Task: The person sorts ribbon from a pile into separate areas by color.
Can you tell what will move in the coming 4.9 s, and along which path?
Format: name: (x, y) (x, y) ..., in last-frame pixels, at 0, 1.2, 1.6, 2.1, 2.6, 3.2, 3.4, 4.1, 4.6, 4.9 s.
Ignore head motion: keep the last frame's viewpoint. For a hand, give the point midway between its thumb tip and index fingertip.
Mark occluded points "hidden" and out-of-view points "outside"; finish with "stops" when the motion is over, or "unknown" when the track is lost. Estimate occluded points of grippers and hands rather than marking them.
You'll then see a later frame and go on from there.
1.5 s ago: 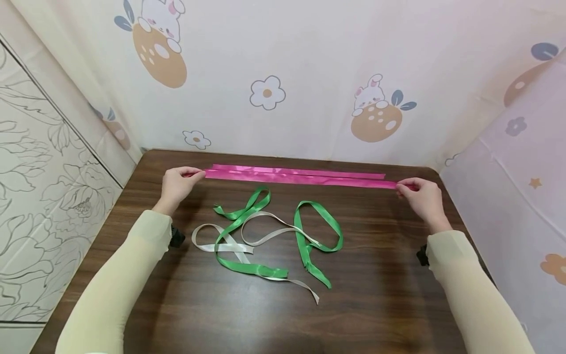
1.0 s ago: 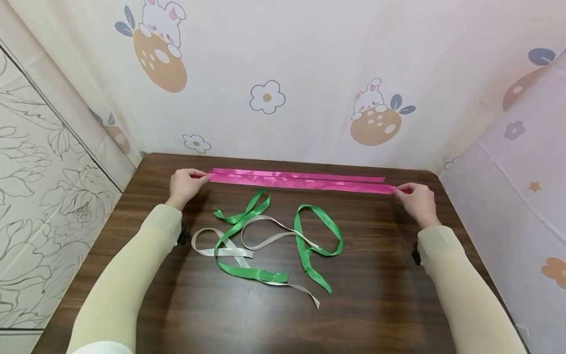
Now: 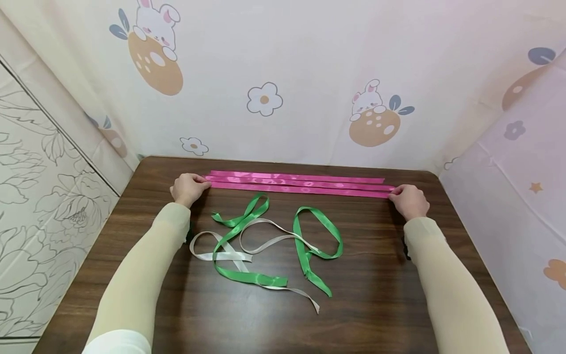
green satin ribbon: (234, 231) (234, 231) (234, 231) (234, 231) (234, 231) (238, 230) (236, 234) (270, 221) (285, 231) (286, 230)
left hand: (215, 183) (214, 171) (227, 176) (248, 193) (266, 202) (278, 209) (282, 210) (299, 228) (293, 235) (290, 233)
right hand: (402, 196) (410, 180) (392, 175) (365, 179) (355, 190) (350, 196) (347, 197) (329, 203) (307, 229) (312, 234)

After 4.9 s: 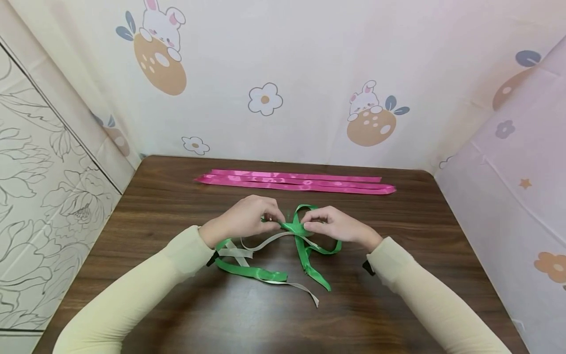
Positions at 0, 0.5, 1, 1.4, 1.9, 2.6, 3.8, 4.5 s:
green satin ribbon: (287, 225) (287, 216) (289, 211) (294, 204) (298, 195) (301, 193) (301, 200) (302, 201)
left hand: (290, 228) (288, 220) (282, 218) (266, 213) (239, 196) (223, 186) (217, 194) (213, 190)
right hand: (312, 229) (324, 216) (346, 202) (367, 195) (382, 194) (398, 194) (399, 204) (412, 207)

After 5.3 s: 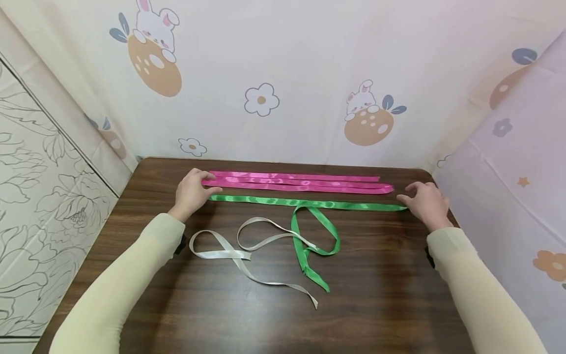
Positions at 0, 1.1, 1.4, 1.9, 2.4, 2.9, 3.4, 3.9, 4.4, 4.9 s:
green satin ribbon: (323, 219) (323, 219) (323, 219) (323, 219) (323, 219) (321, 223) (324, 217) (325, 209) (320, 206) (311, 204)
left hand: (224, 184) (288, 202) (299, 207) (305, 212) (305, 218) (296, 229) (295, 228) (291, 220) (280, 210) (256, 202)
right hand: (414, 195) (361, 210) (353, 218) (344, 228) (344, 236) (349, 237) (360, 226) (372, 215) (378, 212) (380, 211)

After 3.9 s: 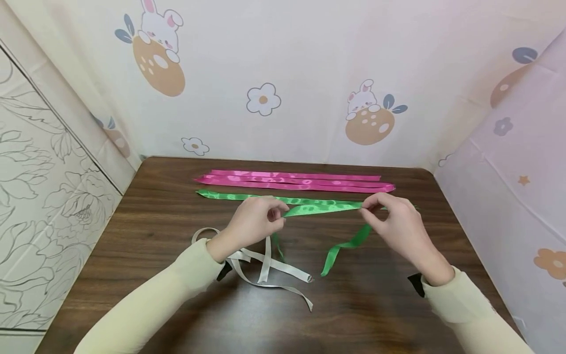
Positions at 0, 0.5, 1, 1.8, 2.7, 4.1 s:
green satin ribbon: (325, 207) (320, 204) (311, 201) (299, 200) (299, 200) (299, 205)
left hand: (292, 217) (282, 208) (258, 199) (220, 192) (215, 195) (219, 201)
right hand: (372, 213) (378, 210) (380, 209) (395, 208) (403, 205) (400, 213)

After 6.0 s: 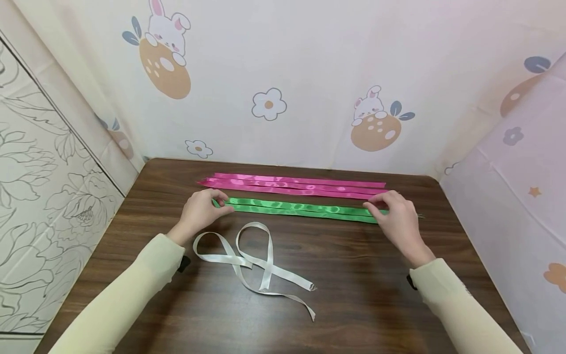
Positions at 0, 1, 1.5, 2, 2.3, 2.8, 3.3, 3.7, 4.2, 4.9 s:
white satin ribbon: (249, 224) (249, 224) (249, 224) (249, 224) (249, 224) (251, 228) (254, 233) (257, 228) (282, 216) (307, 213)
left hand: (237, 206) (250, 221) (252, 228) (253, 232) (253, 233) (255, 234) (253, 237) (254, 235) (252, 228) (247, 217)
right hand: (377, 205) (323, 212) (297, 217) (284, 221) (278, 224) (276, 230) (291, 228) (306, 212) (346, 205) (385, 215)

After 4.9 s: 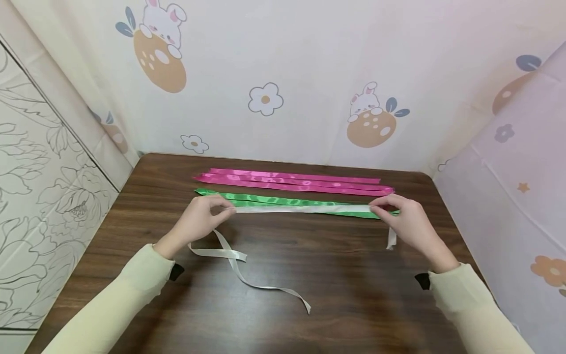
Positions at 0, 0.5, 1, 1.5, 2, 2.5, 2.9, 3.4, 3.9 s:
white satin ribbon: (303, 208) (307, 217) (308, 224) (306, 228) stops
left hand: (244, 212) (242, 218) (241, 221) (240, 223) (239, 223) (235, 222) (231, 221) (226, 217) (231, 221)
right hand: (380, 210) (393, 218) (392, 227) (387, 234) (386, 235) (387, 233) (389, 233) (398, 228) (397, 222)

